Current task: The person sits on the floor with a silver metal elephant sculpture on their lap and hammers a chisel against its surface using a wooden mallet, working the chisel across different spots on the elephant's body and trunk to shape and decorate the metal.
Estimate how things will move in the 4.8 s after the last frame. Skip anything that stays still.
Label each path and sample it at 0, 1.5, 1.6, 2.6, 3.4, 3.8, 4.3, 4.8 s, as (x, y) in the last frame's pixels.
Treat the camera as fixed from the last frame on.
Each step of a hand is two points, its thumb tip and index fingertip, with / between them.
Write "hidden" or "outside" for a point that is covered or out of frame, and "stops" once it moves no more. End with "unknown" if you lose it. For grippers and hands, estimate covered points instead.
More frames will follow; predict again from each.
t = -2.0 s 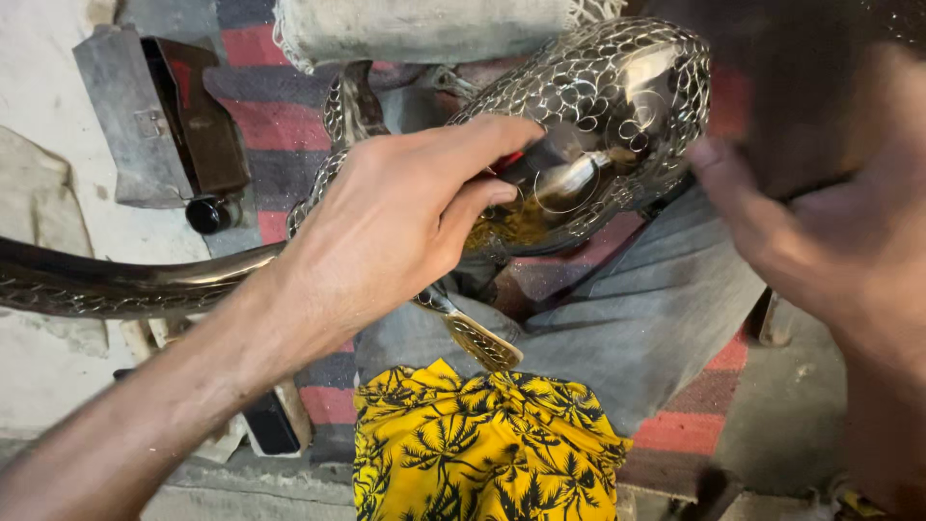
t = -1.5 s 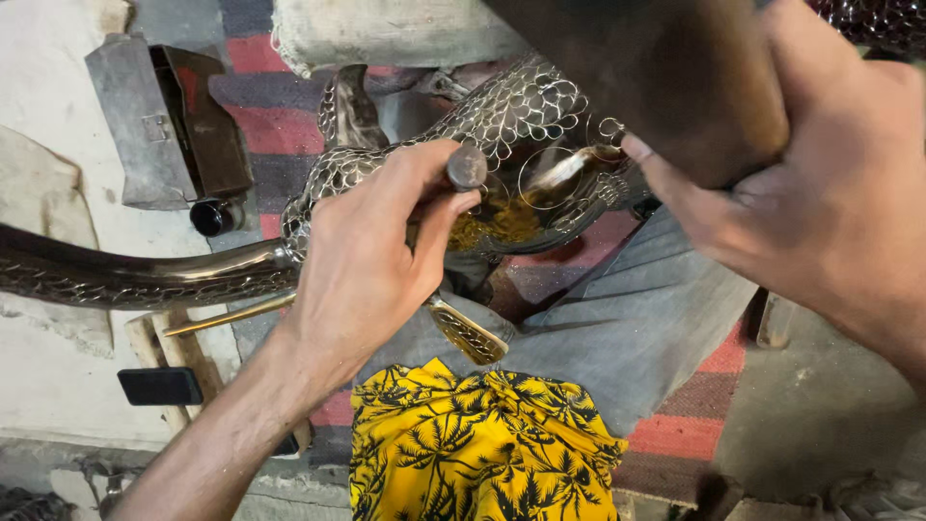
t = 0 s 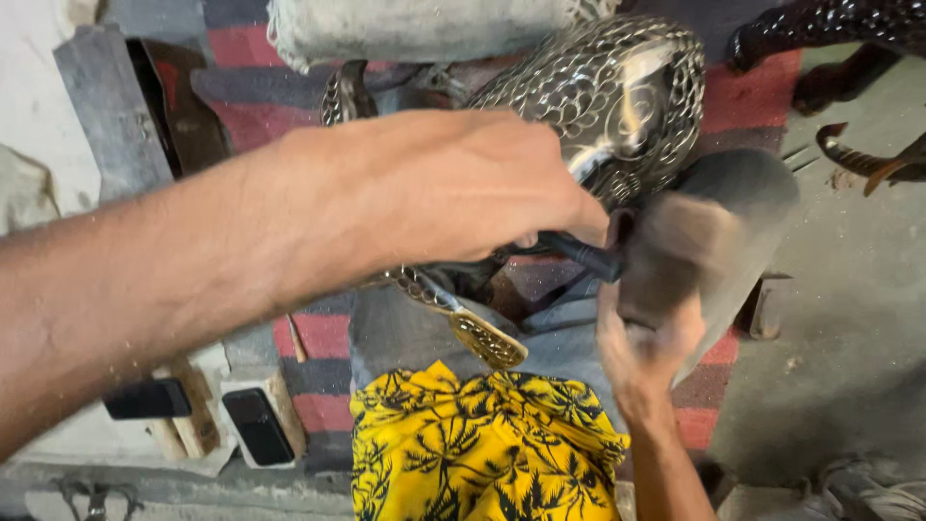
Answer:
metal chisel with red band: (576, 252) (482, 103) (482, 102) (546, 122) (559, 175) (598, 202) (589, 231) (627, 202)
flat wooden mallet: (668, 260) (844, 29) (836, 6) (854, 2) (660, 152) (862, 230) (806, 262) (814, 231)
left hand: (527, 229)/(575, 237) (498, 151)/(477, 78) (498, 148)/(475, 81) (532, 168)/(545, 93) (544, 195)/(611, 155) (532, 200)/(609, 181) (539, 220)/(567, 203) (527, 192)/(649, 184)
right hand: (628, 271)/(629, 287) (761, 93)/(770, 102) (748, 58)/(741, 70) (724, 82)/(726, 63) (707, 210)/(755, 203) (683, 236)/(716, 258) (645, 259)/(680, 257) (654, 255)/(674, 259)

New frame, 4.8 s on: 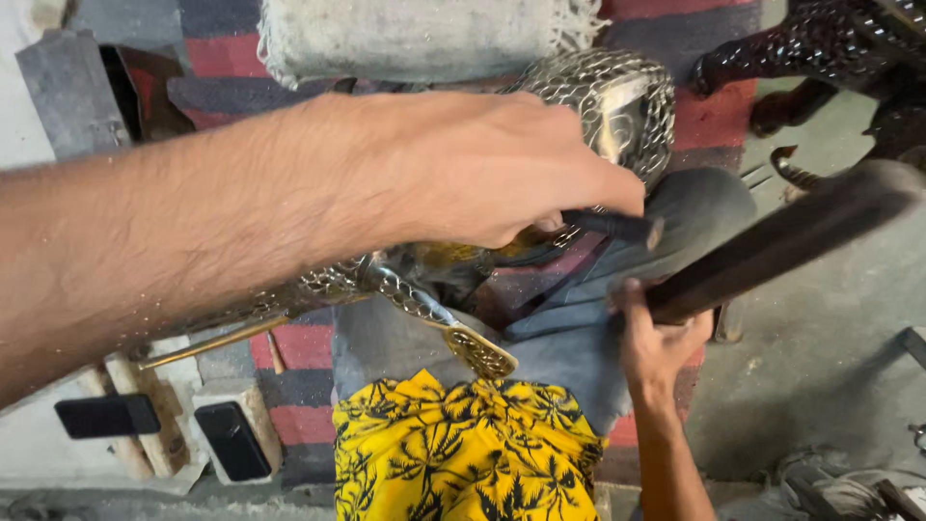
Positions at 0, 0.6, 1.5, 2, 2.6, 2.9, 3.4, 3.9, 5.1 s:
silver metal elephant sculpture: (586, 116) (586, 116) (586, 116) (586, 116) (586, 116) (586, 116) (464, 204) (468, 232) (455, 219)
metal chisel with red band: (608, 224) (581, 278) (588, 216) (577, 217) (564, 190) (337, 149) outside outside hidden
flat wooden mallet: (774, 246) (656, 306) (773, 286) (671, 217) (723, 219) (742, 220) (603, 233) (644, 195) (615, 118)
left hand: (514, 215)/(627, 208) (538, 244)/(590, 273) (523, 212)/(611, 205) (496, 201)/(593, 197) (502, 200)/(560, 185) (211, 179)/(327, 137) outside outside/(8, 339) (154, 462)/(160, 438)
right hand: (631, 267)/(649, 271) (661, 279)/(703, 298) (640, 282)/(662, 293) (646, 256)/(673, 269) (639, 253)/(675, 261) (586, 275)/(599, 274) (587, 202)/(499, 181) (592, 200)/(558, 194) (537, 215)/(544, 173)

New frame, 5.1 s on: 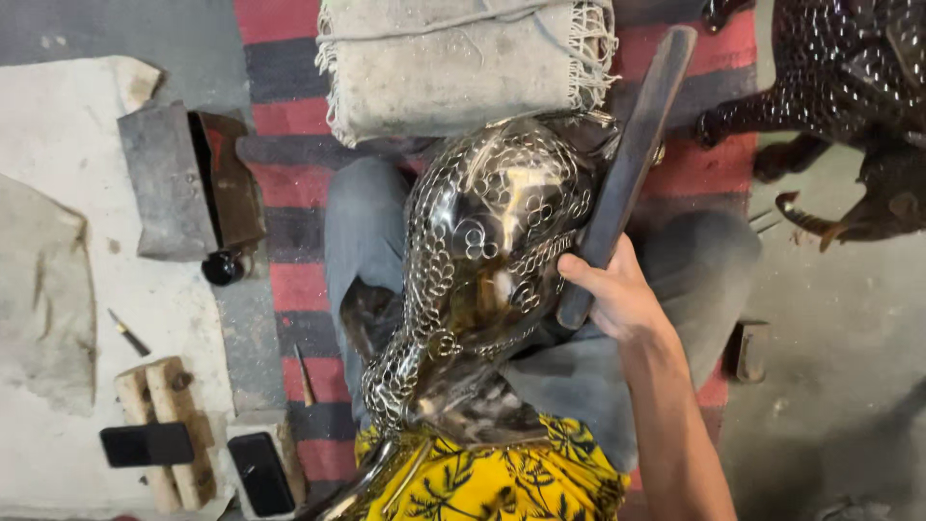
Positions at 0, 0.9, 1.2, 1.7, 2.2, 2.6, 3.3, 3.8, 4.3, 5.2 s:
silver metal elephant sculpture: (485, 260) (544, 176) stops
metal chisel with red band: hidden (532, 239) (577, 275) (575, 312) (512, 269) (484, 264) (578, 216) (658, 223) (662, 252) (646, 261)
flat wooden mallet: (628, 174) (742, 214) (762, 327) (766, 377) (701, 222) (642, 186) (716, 236) (791, 334) (781, 304) (722, 265)
left hand: (190, 490)/(195, 466) (523, 274)/(547, 197) (523, 287)/(588, 253) (515, 305)/(595, 295) (501, 290)/(518, 242) (489, 288)/(484, 244) (542, 235)/(591, 217) (623, 244)/(672, 211) (615, 244)/(671, 249) (579, 259)/(660, 242)
right hand: (560, 257)/(565, 220) (641, 305)/(680, 291) (647, 353)/(668, 354) (666, 350)/(697, 354) (734, 267)/(751, 251) (731, 233)/(751, 209) (674, 262)/(711, 246) (674, 308)/(690, 313) (682, 290)/(692, 298) (718, 294)/(751, 300)

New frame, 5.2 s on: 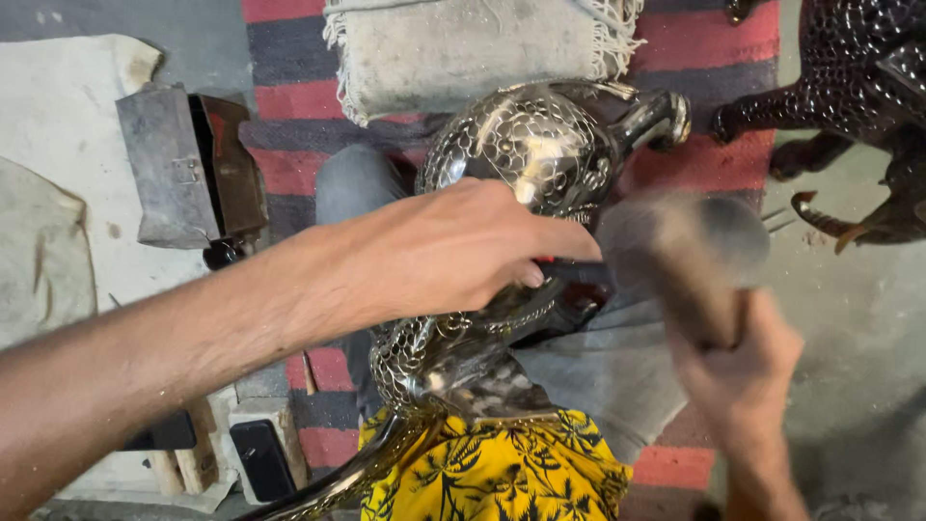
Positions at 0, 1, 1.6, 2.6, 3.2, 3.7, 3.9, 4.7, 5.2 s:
metal chisel with red band: (576, 271) (516, 273) (518, 250) (586, 282) (565, 301) (534, 313) (512, 322) (493, 307) (468, 314)
flat wooden mallet: (687, 268) (588, 206) (658, 141) (859, 208) (747, 352) (721, 394) (695, 400) (677, 382) (653, 372)
left hand: (500, 265)/(594, 249) (518, 304)/(531, 252) (527, 283)/(518, 236) (555, 303)/(595, 257) (495, 281)/(565, 291) (492, 300)/(556, 310) (472, 307)/(522, 319) (448, 296)/(503, 304) (410, 285)/(473, 300)
right hand: (681, 301)/(717, 310) (718, 267)/(748, 221) (730, 259)/(745, 192) (709, 310)/(737, 317) (614, 330)/(631, 342) (587, 337)/(598, 354) (579, 341)/(593, 353) (600, 331)/(610, 341) (559, 344)/(569, 364)

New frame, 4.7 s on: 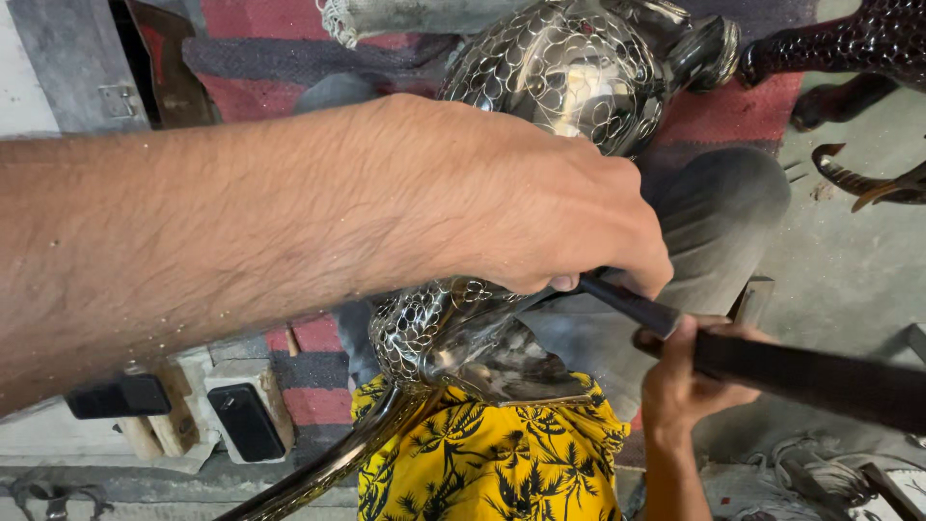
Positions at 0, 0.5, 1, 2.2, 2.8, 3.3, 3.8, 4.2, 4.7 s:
metal chisel with red band: (627, 301) (609, 317) (563, 315) (498, 305) (546, 346) (639, 370) (646, 438) (627, 459) hidden
flat wooden mallet: (803, 376) (811, 376) (732, 242) (601, 164) (620, 264) (871, 252) (918, 449) outside (894, 394)
left hand: (555, 285)/(639, 296) (512, 273)/(615, 296) (501, 324)/(571, 283) (502, 361)/(508, 284) (564, 364)/(580, 329) (572, 403)/(637, 345) (561, 404)/(688, 424) (533, 421)/(636, 445) unknown
right hand: (692, 312)/(706, 324) (665, 334)/(679, 359) (736, 309)/(789, 321) (771, 345)/(834, 266) (874, 324)/outside (798, 362)/(854, 353) (694, 368)/(697, 386) (691, 383)/(712, 400) (732, 362)/(753, 381)

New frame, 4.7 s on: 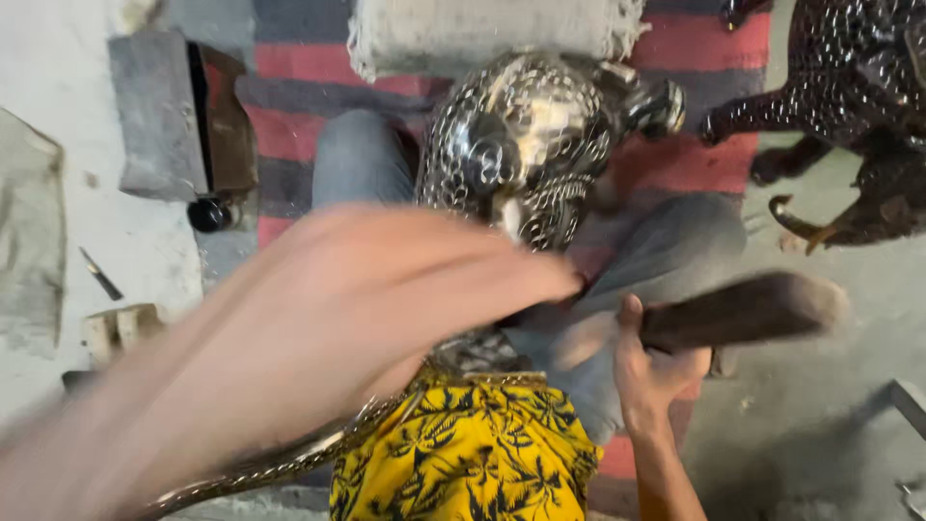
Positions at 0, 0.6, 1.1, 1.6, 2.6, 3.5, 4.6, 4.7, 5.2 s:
metal chisel with red band: (557, 318) (508, 190) (509, 192) (498, 228) (481, 222) (577, 229) (598, 276) (602, 282) (646, 227)
flat wooden mallet: (738, 311) (816, 180) (818, 99) (539, 179) (484, 156) (596, 166) (653, 276) (770, 312) (760, 297)
left hand: (448, 324)/(554, 279) (516, 226)/(503, 177) (505, 227)/(513, 178) (499, 248)/(491, 205) (506, 244)/(480, 211) (576, 250)/(577, 195) (554, 276)/(605, 258) (546, 273)/(605, 267) (570, 222)/(651, 222)
right hand: (631, 298)/(646, 312) (689, 269)/(712, 259) (738, 166)/(767, 172) (678, 202)/(702, 151) (680, 226)/(708, 120) (739, 213)/(792, 175) (642, 300)/(665, 307) (642, 304)/(659, 313) (653, 297)/(672, 303)

